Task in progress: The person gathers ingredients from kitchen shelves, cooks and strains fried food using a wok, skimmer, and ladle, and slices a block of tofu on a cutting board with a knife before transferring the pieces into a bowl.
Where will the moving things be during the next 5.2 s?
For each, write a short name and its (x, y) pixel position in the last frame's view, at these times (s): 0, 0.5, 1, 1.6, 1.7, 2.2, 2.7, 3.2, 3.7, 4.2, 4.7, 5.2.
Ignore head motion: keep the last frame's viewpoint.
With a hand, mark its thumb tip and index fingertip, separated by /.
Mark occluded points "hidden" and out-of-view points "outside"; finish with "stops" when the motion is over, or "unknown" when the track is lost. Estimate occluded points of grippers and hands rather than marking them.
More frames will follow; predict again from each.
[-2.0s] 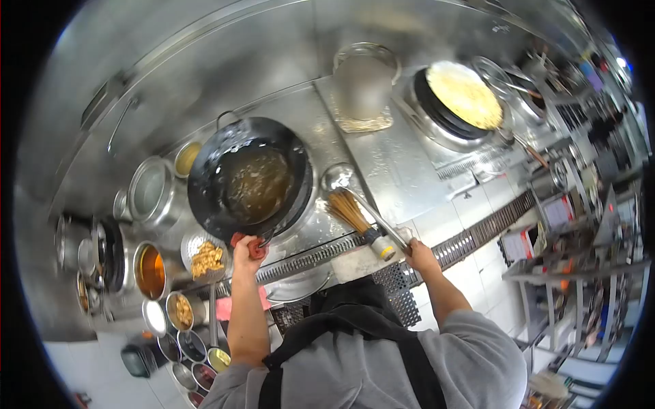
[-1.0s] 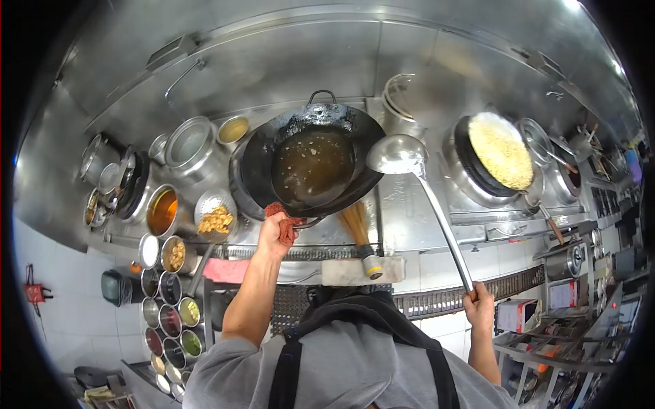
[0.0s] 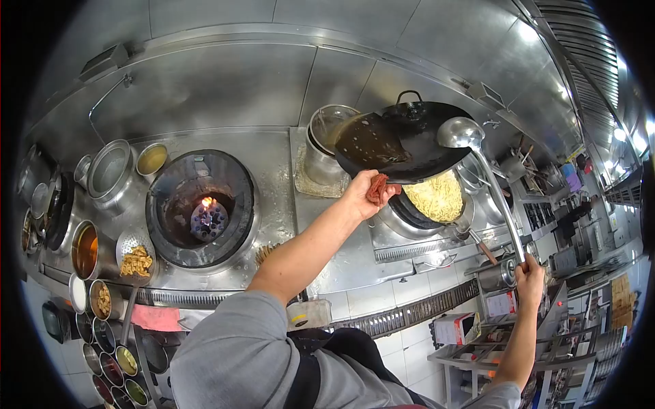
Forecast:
black wok: (403, 143) (400, 130) (402, 100) (191, 219) (179, 220) (163, 229) stops
long steel ladle with wooden grip: (494, 186) (493, 161) (467, 153) (307, 219) (284, 217) (199, 231) (147, 240) (127, 295) (125, 335) (143, 279) (137, 275) (139, 323)
dark red cloth: (377, 188) (383, 175) (372, 179) (193, 280) (180, 278) (157, 297) (155, 307) (159, 316) stops
perforated steel skimmer: (135, 256) (135, 256) (135, 256) (135, 256) (135, 256) (135, 256) (135, 256) (135, 256) (135, 256) (135, 259) (126, 273) (122, 287)
golden fried food strips: (136, 263) (136, 263) (136, 263) (136, 263) (136, 263) (136, 263) (136, 263) (136, 263) (136, 263) (137, 263) (130, 277) (127, 290)
left hand: (378, 173)/(395, 182) (383, 160)/(401, 170) (372, 172)/(392, 179) (194, 273)/(197, 267) (180, 271)/(184, 267) (159, 297)/(154, 299) (160, 316)/(150, 316) outside outside (125, 335)/(121, 330) (136, 341)/(137, 339) (136, 355)/(136, 351)
right hand: (522, 268)/(523, 260) (529, 238)/(530, 226) (514, 246)/(517, 231) (335, 311)/(337, 307) (316, 310)/(319, 306) (238, 317)/(240, 314) (196, 307)/(196, 303) (175, 319)/(178, 319) (173, 369)/(172, 364) (183, 326)/(179, 304) (178, 324)/(172, 303) (171, 346)/(171, 347)

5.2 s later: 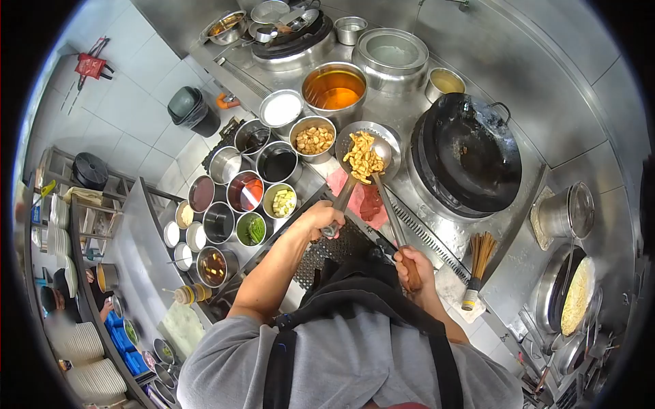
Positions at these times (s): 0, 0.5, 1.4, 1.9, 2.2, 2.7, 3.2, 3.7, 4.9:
long steel ladle with wooden grip: (386, 202) (426, 160) (232, 387) (257, 401) (253, 373) (397, 196) (282, 268) (252, 400) (329, 305)
perforated steel skimmer: (366, 152) (375, 150) outside outside (198, 379) (369, 161) (379, 149) stops
golden fried food strips: (362, 156) (391, 107) (194, 377) (229, 393) (211, 356) (341, 130) (225, 261) (235, 402) (244, 398)
left hand: (342, 222)/(341, 217) (343, 222)/(343, 216) outside outside outside (327, 241)/(330, 234) (300, 262)/(299, 260) (254, 400)/(257, 398) outside
right hand: (407, 250)/(398, 248) (457, 218)/(442, 209) (289, 389)/(279, 385) (297, 403)/(293, 396) (325, 388)/(311, 380) (439, 277)/(429, 264) (381, 299)/(363, 286) (294, 397)/(279, 387) (402, 350)/(394, 334)

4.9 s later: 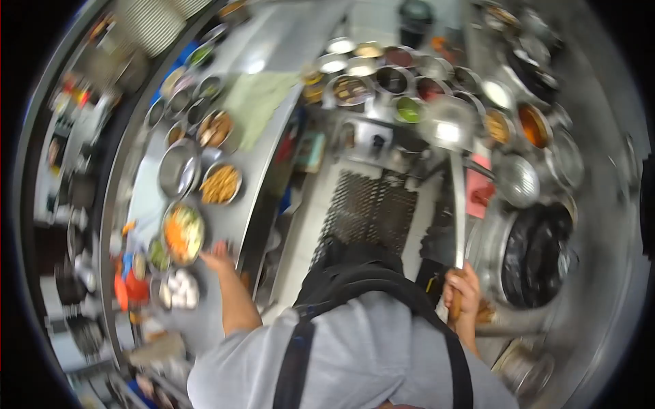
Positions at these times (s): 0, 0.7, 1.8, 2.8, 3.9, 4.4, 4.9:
long steel ladle with wooden grip: (457, 189) (417, 143) (538, 232) (590, 186) (561, 182) (559, 202) (579, 186)
steel bowl of cabbage and shredded carrot: (183, 233) (184, 236) (448, 181) (513, 180) stops
left hand: (199, 249)/(211, 246) (195, 258)/(194, 253) (422, 177)/(430, 165) (506, 166)/(503, 167) (519, 184)/(532, 167) (530, 175)/(534, 168) (517, 188)/(534, 175)
right hand: (453, 277)/(453, 263) (436, 218)/(435, 204) (505, 281)/(509, 267) (577, 210)/(582, 210) (561, 204)/(555, 204) (548, 230)/(548, 229) (565, 210)/(570, 212)

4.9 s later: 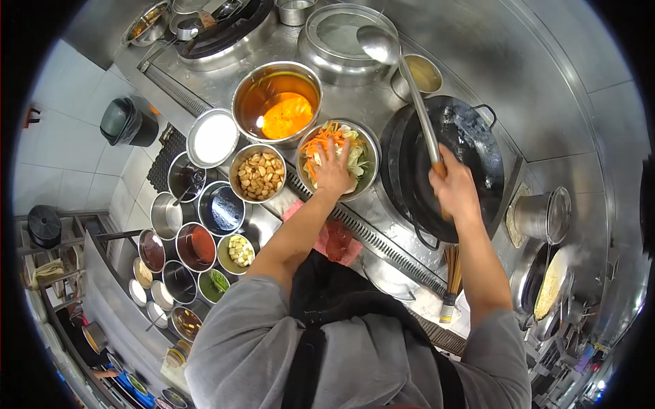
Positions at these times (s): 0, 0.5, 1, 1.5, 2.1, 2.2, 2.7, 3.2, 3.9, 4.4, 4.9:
long steel ladle with wooden grip: (416, 99) (372, 59) (398, 101) (410, 181) (404, 181) (402, 164) (376, 67) (401, 111) (396, 259) (382, 297) (363, 339)
left hand: (351, 178)/(348, 140) (329, 156)/(332, 139) (355, 163)/(349, 139) (346, 165)/(346, 147) (331, 168)/(337, 159) (331, 162)/(337, 149) (329, 155)/(334, 141) (291, 239)/(290, 226) (294, 366)/(286, 357) outside outside
right hand: (433, 175)/(440, 152) (378, 81)/(380, 83) (427, 137)/(415, 135) (449, 247)/(435, 227) (431, 265)/(433, 237) (431, 254)/(436, 226) (383, 98)/(385, 95) (431, 148)/(423, 146) (405, 280)/(405, 258) (339, 325)/(343, 314) (339, 347)/(346, 337)

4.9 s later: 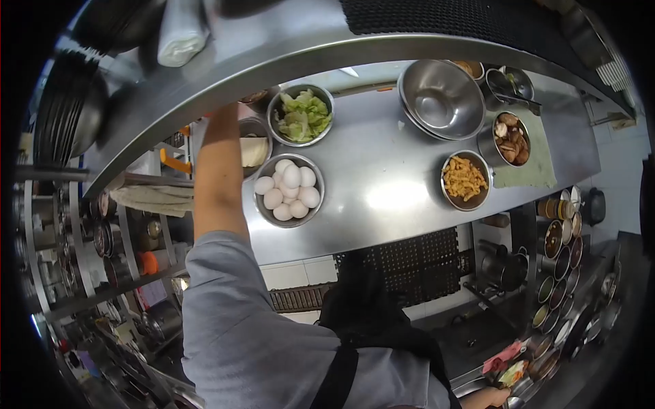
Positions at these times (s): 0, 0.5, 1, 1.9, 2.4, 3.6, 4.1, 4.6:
long steel ladle with wooden grip: (513, 400) (524, 398) (528, 261) (316, 140) (337, 137) (341, 155) (498, 358) outside
bunch of pale shredded mushrooms: hidden hidden hidden (289, 88) (304, 84) (299, 84) (524, 275) (530, 396)
left hand: (255, 82)/(245, 72) (258, 81)/(250, 72) (254, 80)/(248, 70) (249, 77)/(245, 68) (258, 79)/(254, 71) (268, 59)/(265, 51) (541, 296)/(544, 294) (535, 389)/(536, 390)
right hand: (506, 380)/(506, 384) (514, 391)/(512, 389) (479, 372)/(479, 354) (337, 195)/(328, 184) (355, 192)/(345, 182) (361, 214)/(355, 214) (466, 403)/(471, 376) outside

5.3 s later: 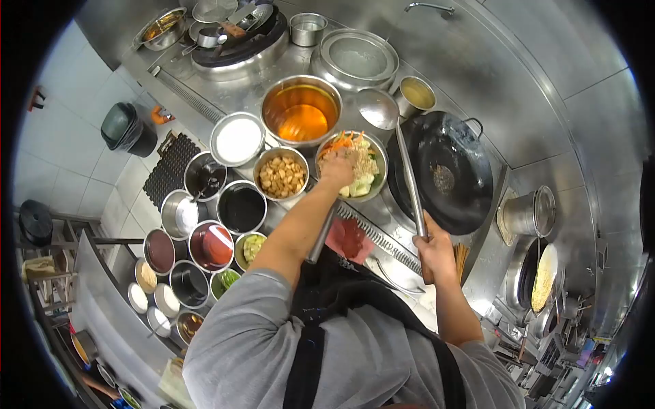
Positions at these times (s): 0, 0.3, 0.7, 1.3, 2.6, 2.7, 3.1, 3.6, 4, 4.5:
long steel ladle with wooden grip: (407, 169) (398, 93) (374, 77) (404, 160) (401, 106) (407, 127) (421, 194) (454, 241) (471, 268) (485, 292)
left hand: (349, 167)/(352, 154) (352, 152)/(356, 140) (337, 164)/(343, 152) (343, 162)/(342, 156) (338, 167)/(342, 159) (343, 166)/(346, 160) (351, 168)/(349, 160) (345, 290)/(343, 284) (339, 359)/(340, 356) (327, 378)/(324, 375)
right hand: (418, 239)/(424, 211) (401, 133)/(403, 122) (379, 91)/(380, 94) (427, 195)/(417, 190) (414, 132)/(410, 132) (423, 157)/(416, 152) (429, 232)/(425, 221) (465, 191)/(465, 174) (405, 291)/(402, 274) (468, 307)/(470, 293)

